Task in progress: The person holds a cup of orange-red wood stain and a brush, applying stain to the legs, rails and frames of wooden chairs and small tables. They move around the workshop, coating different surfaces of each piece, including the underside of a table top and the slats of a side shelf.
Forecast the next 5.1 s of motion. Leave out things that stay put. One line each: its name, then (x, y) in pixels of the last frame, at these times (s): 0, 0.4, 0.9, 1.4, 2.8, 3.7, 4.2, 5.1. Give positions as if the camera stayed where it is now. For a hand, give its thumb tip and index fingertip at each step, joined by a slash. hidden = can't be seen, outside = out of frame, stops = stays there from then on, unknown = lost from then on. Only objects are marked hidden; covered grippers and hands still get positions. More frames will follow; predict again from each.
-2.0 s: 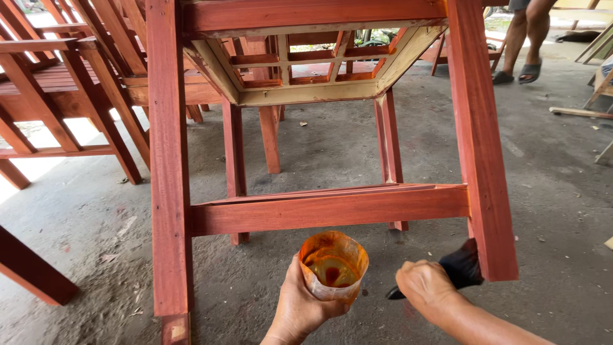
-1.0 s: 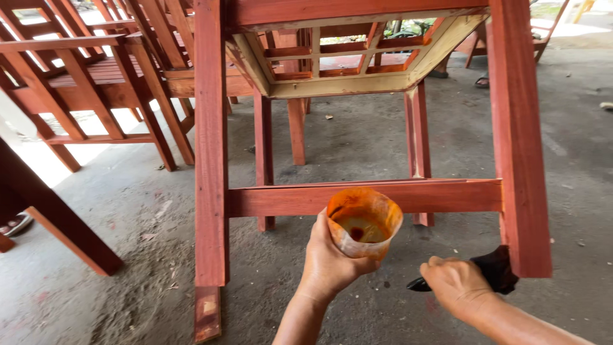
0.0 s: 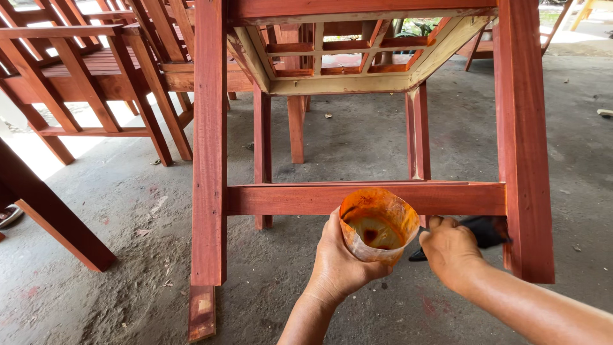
plastic cup of orange stain: (377, 226) (381, 230) (386, 227) (394, 224) (390, 229) (392, 231) (391, 233) (381, 225)
black-handled paintbrush: (469, 237) (482, 249) (482, 242) (483, 268) (494, 249) (491, 237) (492, 258) (490, 254)
left hand: (395, 264)/(359, 204) (398, 270)/(363, 210) (405, 268)/(370, 207) (414, 266)/(376, 204) (412, 271)/(376, 211) (414, 272)/(378, 213) (414, 272)/(378, 214) (407, 264)/(371, 206)
right hand: (450, 250)/(446, 238) (461, 266)/(462, 261) (459, 257)/(461, 253) (459, 287)/(453, 276) (473, 253)/(464, 252) (451, 238)/(452, 238) (461, 266)/(460, 266) (474, 265)/(455, 250)

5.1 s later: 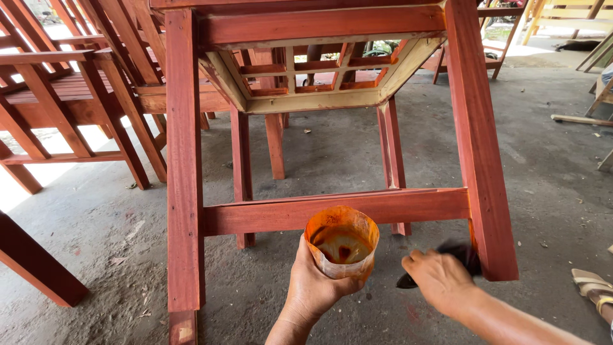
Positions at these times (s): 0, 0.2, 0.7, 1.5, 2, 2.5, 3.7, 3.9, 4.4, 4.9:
plastic cup of orange stain: (341, 243) (339, 240) (334, 239) (320, 219) (234, 160) (208, 157) (238, 143) (238, 150) (314, 158) (325, 156)
black-handled paintbrush: (446, 263) (450, 263) (460, 241) (477, 241) (369, 241) (246, 283) (263, 317) (262, 302) (466, 232) (453, 213)
left hand: (366, 279)/(332, 225) (364, 277)/(330, 222) (362, 273)/(325, 223) (350, 247)/(307, 204) (277, 192)/(190, 151) (252, 189)/(159, 151) (275, 180)/(180, 138) (270, 186)/(180, 146) (336, 189)/(264, 146) (348, 189)/(276, 138)
right hand: (433, 274)/(417, 261) (441, 284)/(426, 269) (451, 273)/(453, 260) (461, 248)/(470, 240) (361, 251)/(368, 246) (210, 268)/(212, 246) (244, 285)/(244, 274) (233, 286)/(233, 268) (452, 252)/(458, 238) (446, 220)/(448, 213)

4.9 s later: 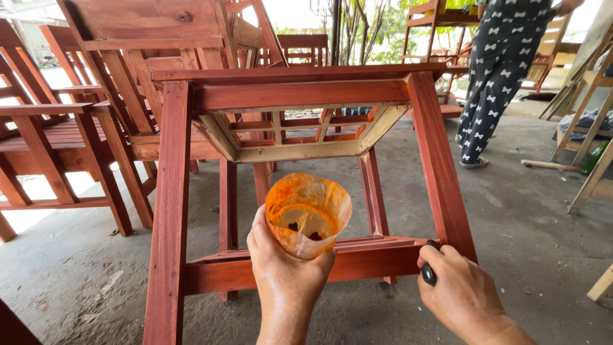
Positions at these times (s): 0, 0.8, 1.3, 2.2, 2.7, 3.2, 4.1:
plastic cup of orange stain: (307, 215) (295, 182) (365, 103) (329, 17) (411, 54) (441, 171) (364, 93)
black-handled paintbrush: (430, 264) (410, 126) (426, 152) (455, 104) (475, 217) outside (452, 124)
left hand: (329, 245)/(263, 199) (310, 213)/(255, 165) (374, 129)/(322, 87) (352, 43)/outside (434, 75)/(370, 35) (466, 195)/(402, 156) (392, 114)/(324, 72)
right hand: (424, 270)/(425, 264) (408, 137)/(400, 138) (434, 156)/(425, 154) (477, 126)/(458, 111) (502, 245)/(489, 238) outside (461, 132)/(455, 126)

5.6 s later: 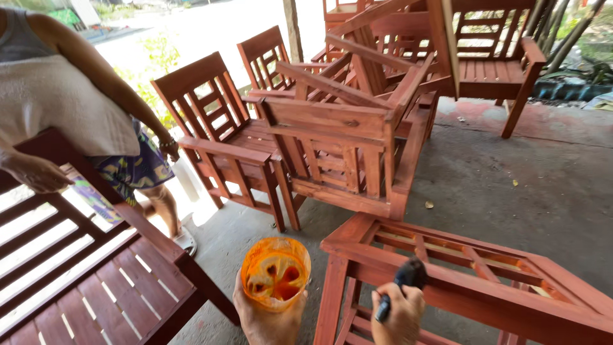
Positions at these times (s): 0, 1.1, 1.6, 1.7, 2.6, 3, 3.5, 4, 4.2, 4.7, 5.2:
plastic cup of orange stain: (276, 274) (252, 266) (243, 287) (247, 285) (275, 267) (260, 305) (277, 335) (279, 316) (270, 299) (309, 263) (423, 270)
black-handled paintbrush: (400, 286) (347, 297) (361, 300) (344, 300) (334, 304) outside outside outside (334, 307) (381, 292) outside
left hand: (302, 289)/(244, 265) (282, 278)/(225, 266) (276, 297)/(223, 290) (281, 294)/(223, 286) (299, 280)/(240, 263) (287, 316)/(232, 302) outside/(247, 337) (302, 331)/(251, 319) (300, 311)/(245, 298) (340, 281)/(284, 256) (452, 307)/(381, 250)
right hand: (376, 293)/(382, 292) (343, 329)/(342, 315) (348, 332)/(349, 318) (344, 328)/(343, 321) (328, 342)/(326, 326) outside outside outside (331, 327)/(330, 322) (380, 308)/(384, 306) outside

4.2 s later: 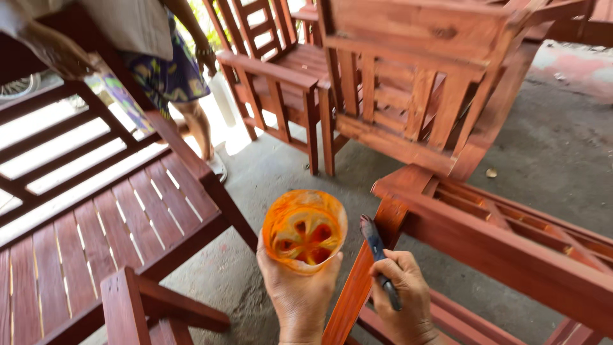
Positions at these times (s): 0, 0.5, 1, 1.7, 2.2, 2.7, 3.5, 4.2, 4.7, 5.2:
plastic cup of orange stain: (304, 231) (367, 193) (556, 232) (462, 178) (414, 159) (429, 175) (494, 160) (535, 284) outside outside
black-handled paintbrush: (378, 257) (445, 251) outside outside outside (572, 248) (543, 257) outside outside outside
small red lattice-top wooden table: (484, 273) (484, 273) (484, 273) (484, 273) (484, 273) (568, 292) (545, 286) outside outside outside
left hand: (339, 252)/(273, 224) (407, 225)/(334, 178) (597, 295)/(488, 192) (499, 225)/(411, 154) (450, 201)/(369, 141) (460, 215)/(382, 153) (522, 202)/(437, 136) outside/(463, 248) outside/(385, 332) outside
right hand: (371, 278)/(371, 272) (440, 269)/(448, 269) outside (611, 326)/outside outside (546, 244)/(552, 222) (524, 252)/(533, 250) outside/(525, 344) outside outside

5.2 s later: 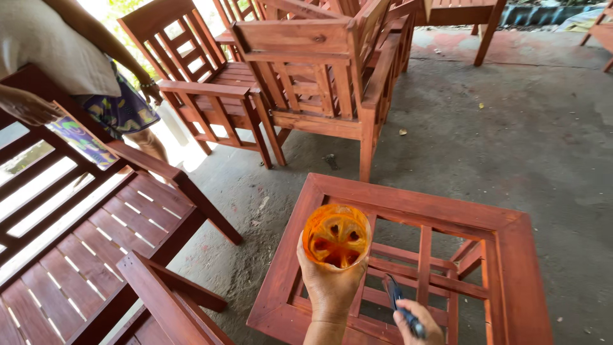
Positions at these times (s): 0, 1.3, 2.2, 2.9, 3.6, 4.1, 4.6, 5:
plastic cup of orange stain: (336, 238) (595, 150) (504, 55) (457, 45) (554, 125) (547, 97) (473, 105) (455, 121)
black-handled paintbrush: (401, 305) outside (544, 35) (458, 36) (578, 89) (575, 62) (487, 70) (477, 59)
left hand: (367, 254)/(315, 227) outside/(577, 136) (523, 62)/(485, 37) (455, 42)/(441, 30) (535, 111)/(576, 142) (531, 89)/(576, 111) (459, 100)/(496, 114) (449, 114)/(476, 135)
right hand: (388, 297)/(392, 285) outside (555, 43)/(546, 40) (465, 40)/(462, 42) (575, 86)/(580, 92) (575, 62)/(579, 65) (485, 69)/(495, 73) (474, 57)/(479, 61)

